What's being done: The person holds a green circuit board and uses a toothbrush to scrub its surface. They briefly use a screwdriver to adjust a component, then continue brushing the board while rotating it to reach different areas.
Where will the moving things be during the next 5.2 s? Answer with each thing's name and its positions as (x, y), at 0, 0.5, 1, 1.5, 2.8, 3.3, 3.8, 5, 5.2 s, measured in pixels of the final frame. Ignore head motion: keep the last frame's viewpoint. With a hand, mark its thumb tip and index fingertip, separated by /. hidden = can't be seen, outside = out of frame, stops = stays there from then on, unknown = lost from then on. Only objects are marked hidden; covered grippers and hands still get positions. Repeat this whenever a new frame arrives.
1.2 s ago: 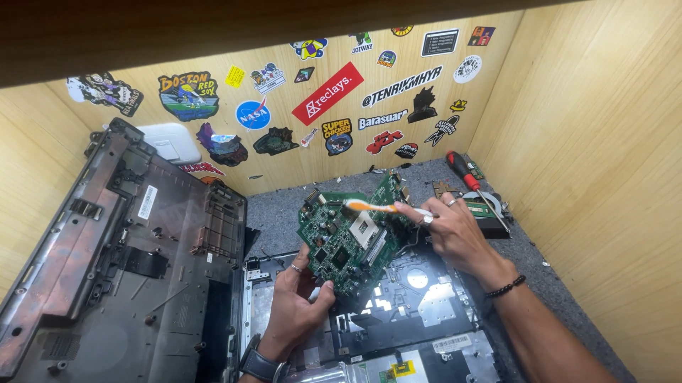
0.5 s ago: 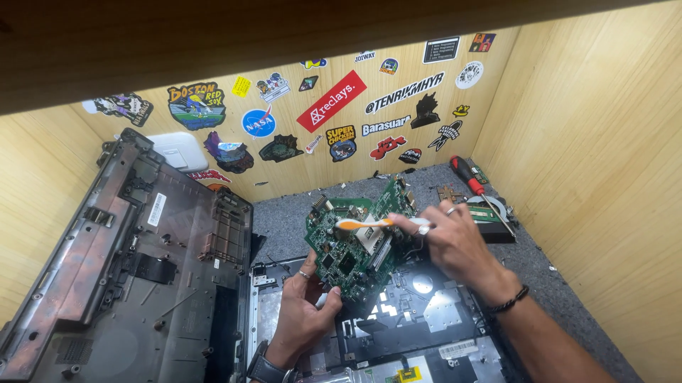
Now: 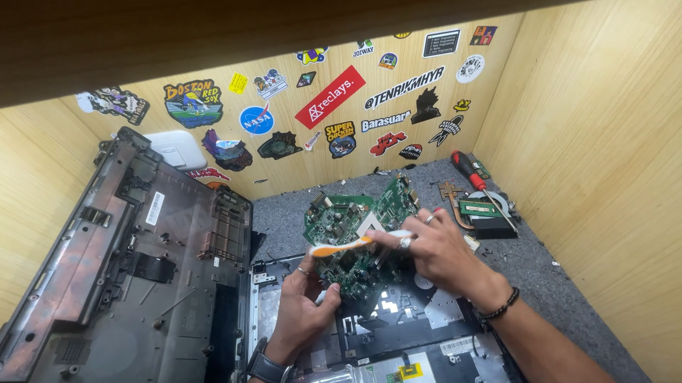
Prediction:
green circuit board: (358, 236) (358, 239) (357, 242) (360, 240) (367, 241) (370, 243) (366, 239) (362, 242) (359, 241)
orange and white toothbrush: (362, 242) (394, 212) (383, 216) (387, 212) (390, 207) (374, 215) (375, 211) (385, 207) (397, 205)
left hand: (339, 287)/(327, 247) (337, 288)/(312, 248) (334, 290)/(308, 252) (339, 290)/(317, 247) (346, 297)/(333, 248) (348, 301)/(335, 252) (345, 297)/(330, 249) (343, 296)/(327, 249) (339, 294)/(321, 246)
right hand: (417, 237)/(372, 230) (441, 217)/(398, 206) (439, 220)/(397, 206) (433, 217)/(393, 206) (434, 205)/(396, 199) (421, 218)/(385, 208) (424, 222)/(385, 205) (431, 214)/(396, 200) (441, 212)/(402, 200)

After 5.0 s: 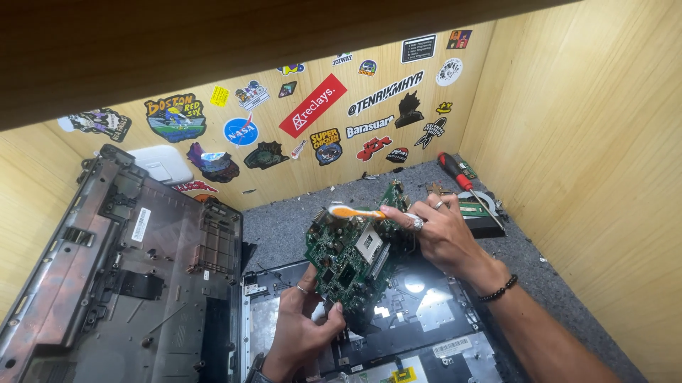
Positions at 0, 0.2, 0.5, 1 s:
orange and white toothbrush: (376, 214) (389, 211) (391, 211) (382, 220)

